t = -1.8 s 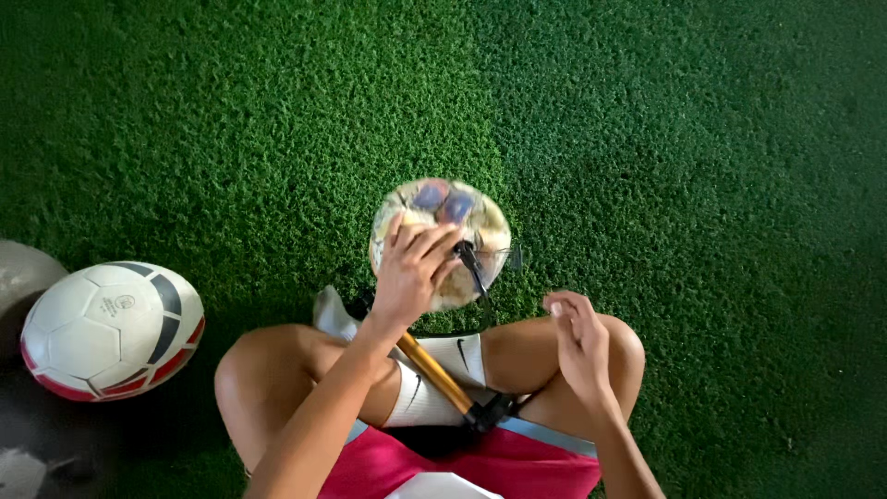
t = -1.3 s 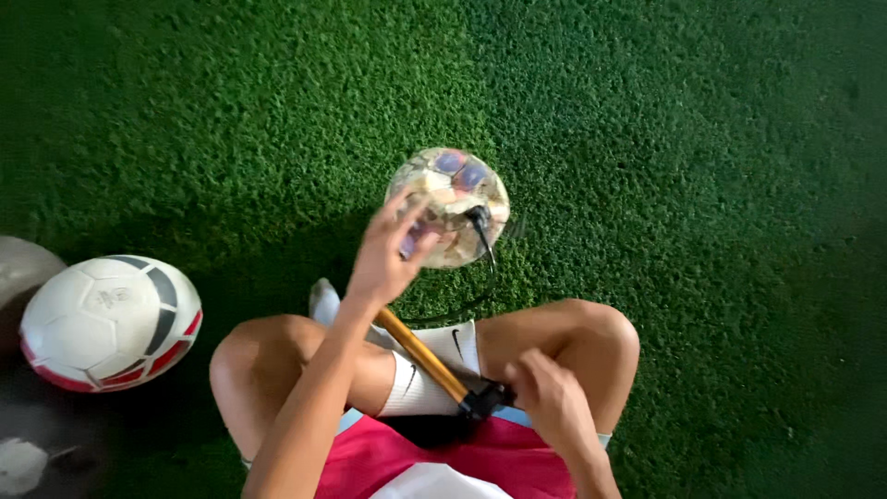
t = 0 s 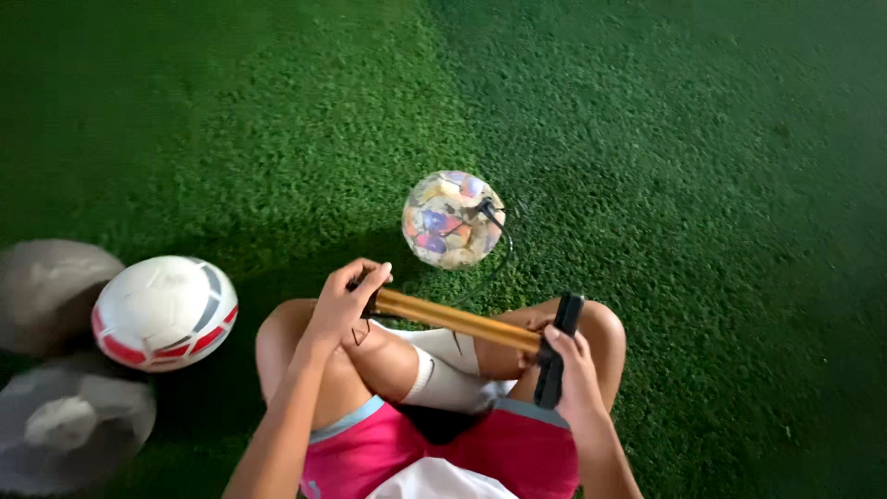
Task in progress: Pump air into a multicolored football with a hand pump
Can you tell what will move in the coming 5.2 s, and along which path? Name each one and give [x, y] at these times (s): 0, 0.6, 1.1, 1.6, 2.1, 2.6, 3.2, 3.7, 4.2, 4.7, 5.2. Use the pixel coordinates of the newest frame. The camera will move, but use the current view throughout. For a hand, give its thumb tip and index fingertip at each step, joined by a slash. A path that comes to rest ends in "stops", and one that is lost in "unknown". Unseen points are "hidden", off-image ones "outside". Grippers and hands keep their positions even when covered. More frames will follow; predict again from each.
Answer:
orange and black hand pump: [459, 322] [461, 250] [458, 248] [518, 250] [459, 260] [496, 252] [462, 254] [474, 259] [482, 252] [458, 253] [502, 245]
left hand: [384, 267]/[387, 285] [356, 205]/[366, 220] [386, 230]/[393, 249] [339, 230]/[349, 249] [380, 239]/[384, 251] [355, 223]/[362, 247] [376, 230]/[386, 251] [365, 237]/[374, 260] [367, 228]/[373, 246] [373, 230]/[381, 250] [347, 218]/[354, 236]
right hand: [549, 330]/[537, 328] [550, 250]/[540, 255] [515, 244]/[514, 249] [585, 252]/[583, 256] [522, 259]/[522, 262] [560, 252]/[557, 255] [527, 260]/[526, 260] [540, 262]/[539, 260] [549, 258]/[545, 257] [521, 256]/[521, 255] [565, 244]/[563, 248]

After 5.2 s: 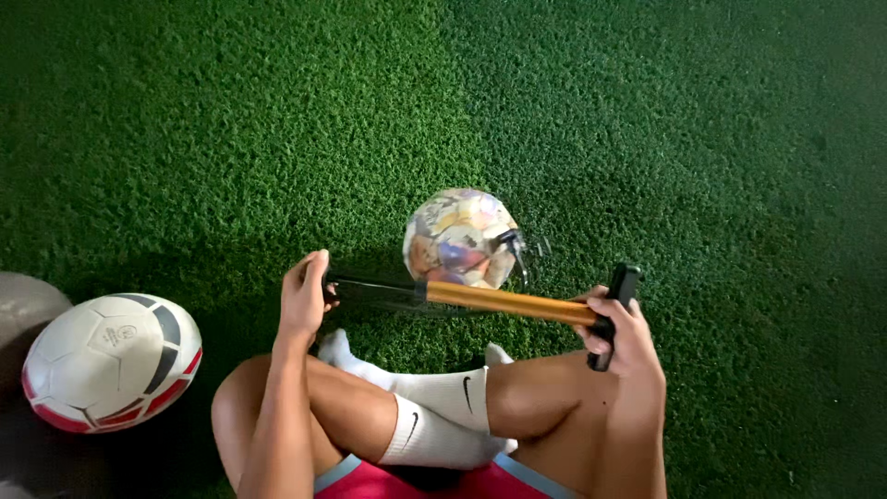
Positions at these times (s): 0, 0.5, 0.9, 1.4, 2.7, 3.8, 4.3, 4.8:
orange and black hand pump: [511, 304] [442, 299] [428, 307] [445, 298] [490, 311] [485, 312] [467, 308] [460, 312]
left hand: [328, 254]/[337, 270] [356, 262]/[364, 282] [342, 261]/[345, 272] [356, 267]/[363, 284] [340, 268]/[355, 274] [332, 270]/[349, 263] [348, 268]/[367, 270] [351, 278]/[373, 279]
right hand: [583, 298]/[580, 301] [507, 298]/[511, 311] [516, 334]/[524, 352] [534, 317]/[564, 289] [563, 304]/[555, 307] [559, 297]/[568, 310] [543, 298]/[551, 315] [533, 299]/[541, 317]

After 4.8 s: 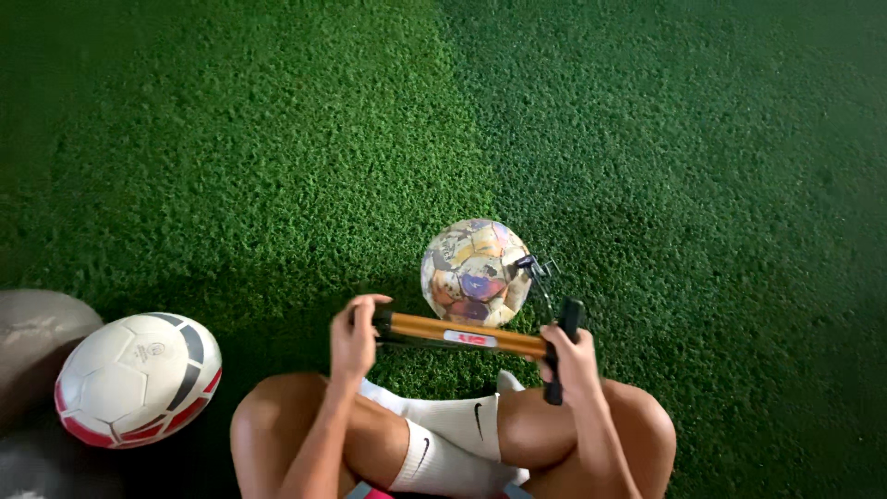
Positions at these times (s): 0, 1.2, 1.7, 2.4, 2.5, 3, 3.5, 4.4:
orange and black hand pump: [468, 335] [468, 332] [468, 335] [475, 334] [467, 335] [515, 335] [465, 331] [469, 335]
left hand: [365, 301]/[385, 302] [369, 297]/[376, 321] [368, 297]/[373, 328] [360, 298]/[366, 323] [370, 300]/[377, 325] [331, 288]/[337, 313] [376, 295]/[380, 321] [392, 302]/[394, 310]
right hand: [540, 324]/[548, 342] [545, 327]/[547, 336] [543, 328]/[546, 337] [552, 329]/[553, 335] [543, 329]/[545, 339] [588, 326]/[590, 333] [540, 326]/[543, 336] [545, 327]/[549, 338]

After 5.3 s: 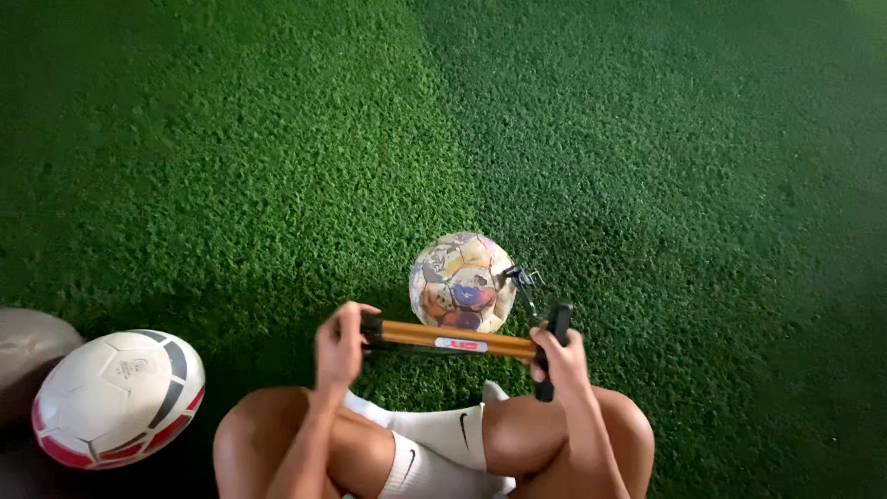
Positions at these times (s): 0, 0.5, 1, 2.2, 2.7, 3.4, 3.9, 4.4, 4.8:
orange and black hand pump: [460, 340] [451, 344] [490, 343] [454, 344] [487, 343] [459, 345] [458, 345] [498, 341] [453, 344]
left hand: [348, 305]/[371, 315] [340, 311]/[365, 317] [313, 305]/[333, 321] [347, 314]/[355, 336] [321, 307]/[322, 331] [353, 313]/[361, 331] [351, 311]/[368, 327] [311, 302]/[336, 305] [368, 308]/[383, 319]
right hand: [533, 331]/[537, 342] [527, 332]/[531, 345] [563, 332]/[568, 338] [529, 336]/[534, 345] [560, 334]/[567, 341] [536, 336]/[541, 343] [532, 337]/[538, 342] [579, 326]/[576, 337] [525, 336]/[514, 346]

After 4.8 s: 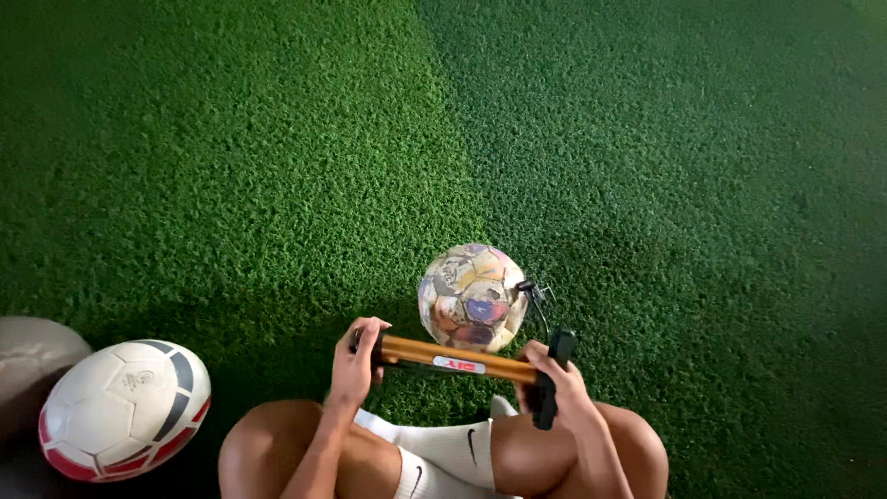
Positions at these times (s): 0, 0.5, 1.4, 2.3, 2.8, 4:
orange and black hand pump: [459, 359] [503, 359] [476, 348] [470, 349] [484, 344] [480, 350]
left hand: [374, 321]/[389, 333] [309, 317]/[333, 321] [319, 313]/[333, 338] [344, 320]/[350, 345] stops
right hand: [532, 352]/[521, 361] [598, 367]/[574, 358] [555, 345]/[549, 351] [543, 341]/[533, 355] [562, 335]/[551, 349] [557, 343]/[545, 357]

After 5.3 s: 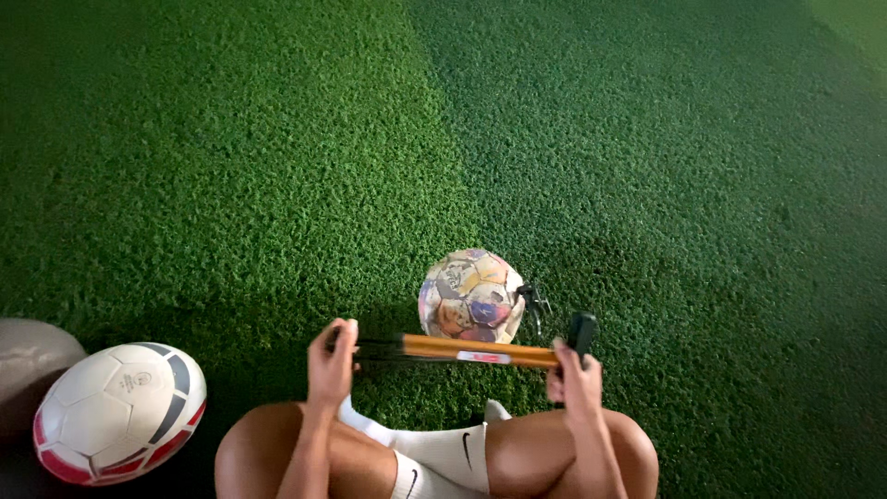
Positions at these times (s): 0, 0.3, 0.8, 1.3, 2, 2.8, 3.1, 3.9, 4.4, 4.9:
orange and black hand pump: [481, 352] [480, 354] [484, 347] [455, 355] [477, 354] [480, 356] [460, 355] [460, 354] [511, 355] [456, 344]
left hand: [352, 327]/[359, 347] [353, 330]/[360, 348] [350, 322]/[356, 346] [346, 330]/[368, 346] [326, 328]/[347, 346] [344, 328]/[361, 343] [369, 326]/[375, 349] [370, 325]/[377, 353] [344, 319]/[355, 341] [364, 321]/[371, 349]
right hand: [557, 346]/[545, 360] [554, 347]/[544, 359] [559, 341]/[548, 354] [531, 354]/[519, 361] [554, 349]/[548, 359] [557, 348]/[544, 361] [530, 347]/[535, 375] [532, 344]/[528, 360] [621, 336]/[572, 344] [565, 326]/[526, 343]

